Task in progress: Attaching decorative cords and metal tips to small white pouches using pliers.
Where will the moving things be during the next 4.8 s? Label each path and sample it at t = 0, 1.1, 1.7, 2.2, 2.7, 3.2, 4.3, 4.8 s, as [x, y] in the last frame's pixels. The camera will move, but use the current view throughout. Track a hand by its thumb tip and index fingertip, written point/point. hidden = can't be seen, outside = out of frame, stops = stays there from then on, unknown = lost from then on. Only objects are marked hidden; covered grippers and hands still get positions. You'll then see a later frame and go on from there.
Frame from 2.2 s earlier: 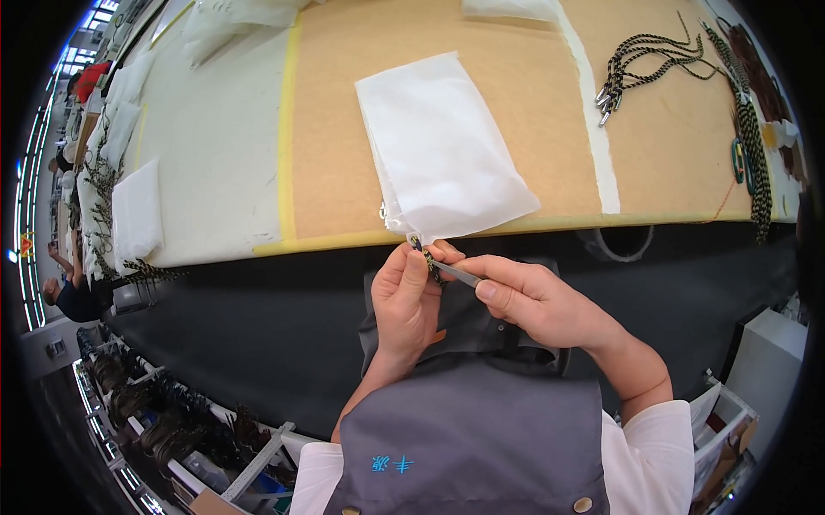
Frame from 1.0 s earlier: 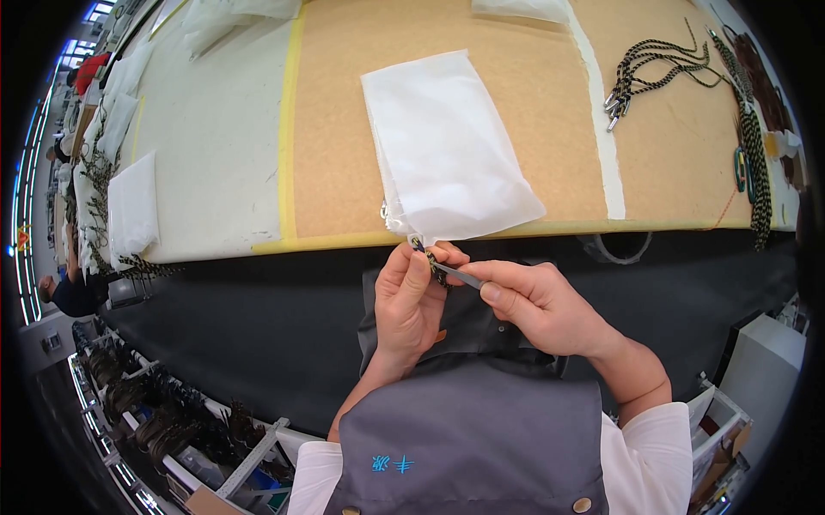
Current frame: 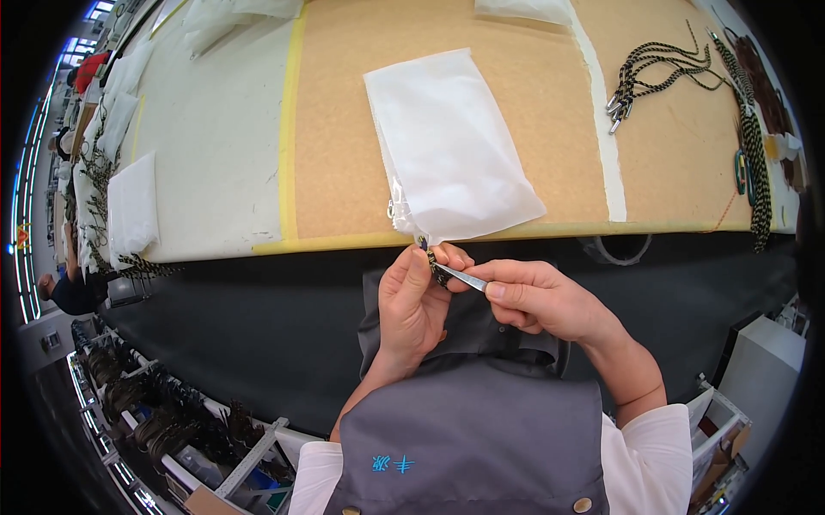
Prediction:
left hand: [412, 254]/[443, 263] [410, 251]/[443, 237] [419, 239]/[455, 234] [412, 241]/[446, 245] [412, 240]/[448, 243] [412, 239]/[451, 236] [406, 235]/[446, 237] [405, 237]/[446, 237]
right hand: [489, 286]/[459, 279] [488, 293]/[467, 273] [489, 282]/[458, 279] [493, 277]/[459, 268] [494, 272]/[459, 273] [490, 271]/[461, 283] stops

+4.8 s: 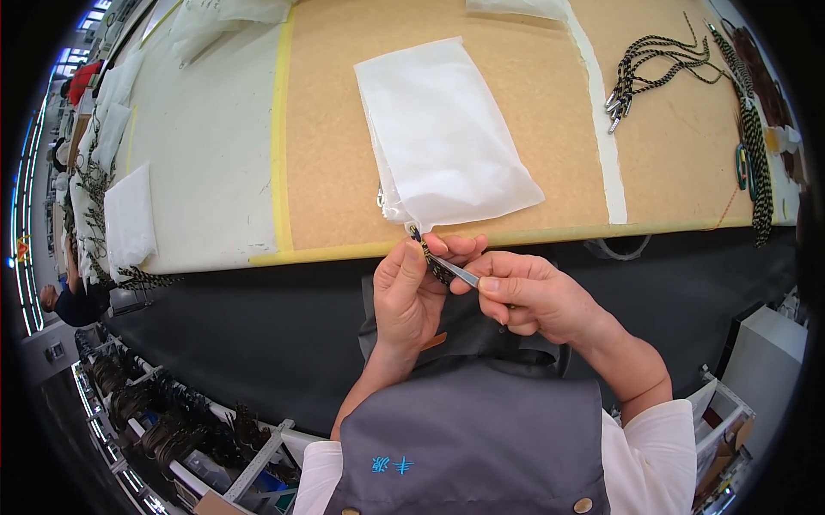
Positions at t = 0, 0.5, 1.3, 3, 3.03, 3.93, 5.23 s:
metal tweezers with yellow end: [469, 278] [456, 261] [452, 258] [469, 277] [469, 278] [458, 270] [450, 273]
left hand: [400, 247]/[441, 246] [405, 246]/[440, 236] [411, 249]/[443, 237] [401, 243]/[445, 244] [401, 243]/[445, 245] [397, 243]/[446, 242] [415, 236]/[450, 253]
right hand: [484, 279]/[458, 288] [488, 283]/[470, 258] [491, 288]/[468, 261] [483, 283]/[454, 285] [483, 283]/[454, 285] [476, 286]/[467, 261] [468, 280]/[465, 298]

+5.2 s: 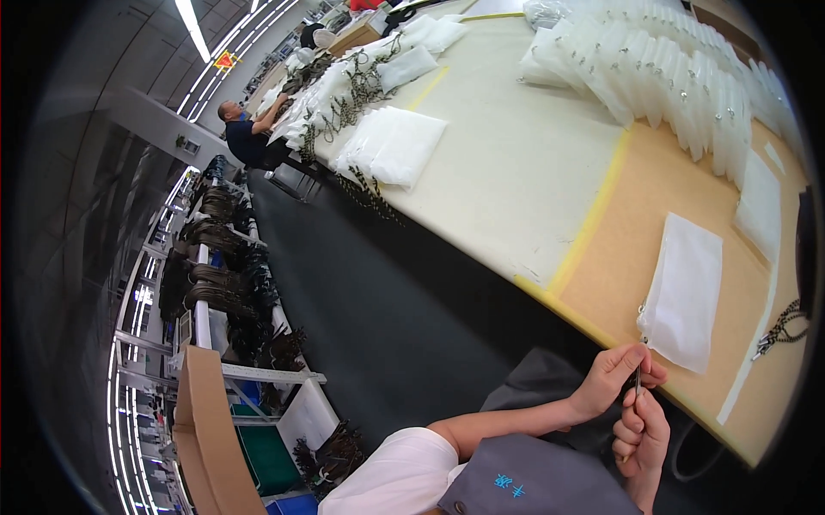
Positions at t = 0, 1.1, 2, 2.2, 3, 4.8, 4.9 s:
metal tweezers with yellow end: [638, 385] [640, 391] [632, 398] [632, 407] [640, 422] [679, 382] [678, 382]
left hand: [639, 349]/[644, 373] [637, 348]/[649, 368] [618, 342]/[648, 361] [617, 351]/[649, 362] [625, 358]/[646, 367] stops
right hand: [643, 396]/[634, 405] [637, 405]/[626, 413] [634, 412]/[617, 425] [637, 420]/[626, 435] [638, 434]/[620, 440] [654, 396]/[665, 395] [653, 396]/[663, 395]

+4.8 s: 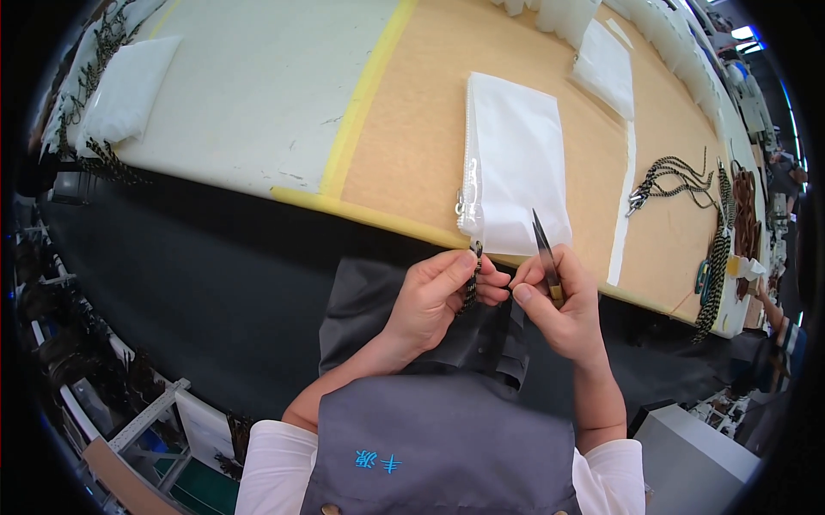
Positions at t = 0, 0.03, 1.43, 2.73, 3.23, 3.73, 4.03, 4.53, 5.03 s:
metal tweezers with yellow end: [548, 263] [548, 263] [502, 314] [494, 298] [491, 293] [492, 297] [491, 298] [489, 289] [499, 298]
left hand: [459, 254]/[489, 268] [459, 254]/[489, 267] [460, 247]/[501, 257] [463, 248]/[494, 262] [465, 250]/[495, 262] [475, 246]/[499, 266] [469, 247]/[499, 261] [473, 249]/[500, 263] [475, 264]/[505, 257]
right hand: [521, 287]/[535, 282] [519, 287]/[533, 282] [512, 317]/[485, 321] [507, 303]/[487, 309] [496, 305]/[476, 305] [493, 309]/[477, 306] [501, 302]/[484, 308] [493, 297]/[483, 293] [509, 301]/[491, 313]

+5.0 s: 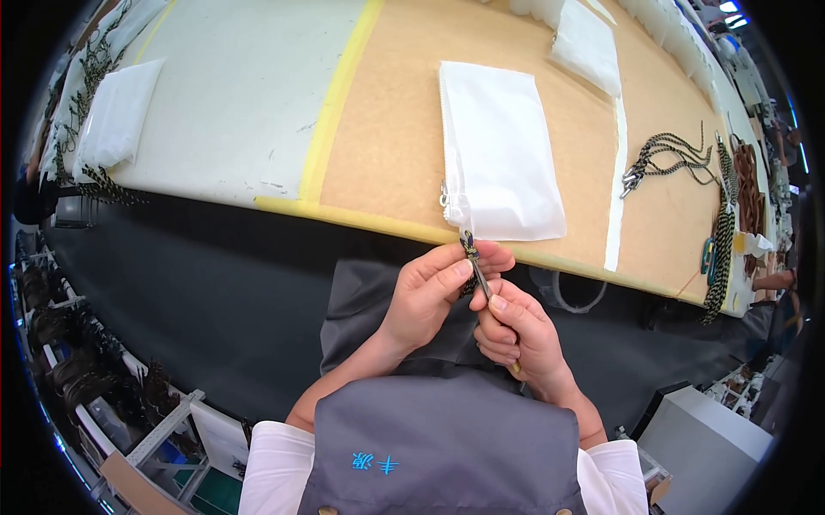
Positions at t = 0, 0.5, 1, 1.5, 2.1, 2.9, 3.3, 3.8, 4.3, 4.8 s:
metal tweezers with yellow end: [487, 291] [498, 289] [495, 282] [494, 281] [493, 282] [493, 289] [492, 289] [494, 289] [493, 288] [516, 246]
left hand: [460, 258]/[493, 248] [471, 261]/[492, 251] [474, 263]/[489, 249] [475, 263]/[489, 249] [458, 253]/[487, 251] [448, 240]/[489, 247] [456, 243]/[490, 251] stops
right hand: [498, 294]/[480, 307] [512, 305]/[490, 309] [514, 296]/[493, 306] [515, 294]/[496, 306] [512, 288]/[493, 302] [511, 301]/[491, 310] [506, 301]/[489, 310] [510, 291]/[492, 305] [510, 290]/[491, 306] [494, 269]/[505, 244]

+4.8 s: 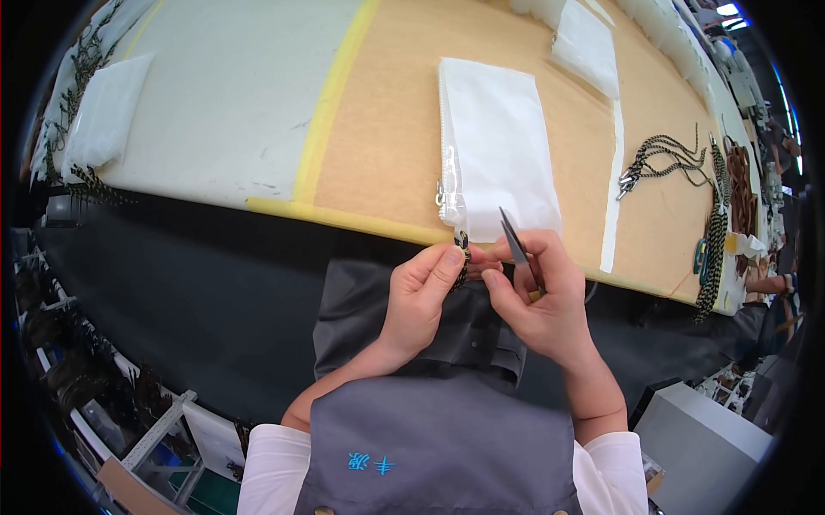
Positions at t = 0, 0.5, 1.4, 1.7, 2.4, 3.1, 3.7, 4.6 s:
metal tweezers with yellow end: [518, 252] [479, 237] [478, 297] [474, 294] [479, 288] [613, 216] [627, 223] [627, 223]
white zippered pouch: [498, 151] [498, 151] [498, 151] [498, 151] [498, 151] [498, 151] [488, 156] [506, 167]
black and yellow braided cord: [463, 260] [464, 257] [461, 278] [461, 275] [462, 264] [462, 270] [460, 281] [518, 283]
left hand: [455, 250]/[483, 253] [455, 255]/[480, 248] [440, 246]/[477, 250] [441, 246]/[478, 251] [447, 243]/[479, 253] [447, 250]/[482, 257] [445, 258]/[477, 260] [489, 270]/[512, 261]
right hand: [494, 273]/[506, 249] [474, 257]/[483, 245] [489, 300]/[464, 325] [486, 298]/[466, 321] [489, 288]/[486, 305] [615, 235]/[610, 232] [512, 149]/[529, 127] [505, 284]/[523, 261]

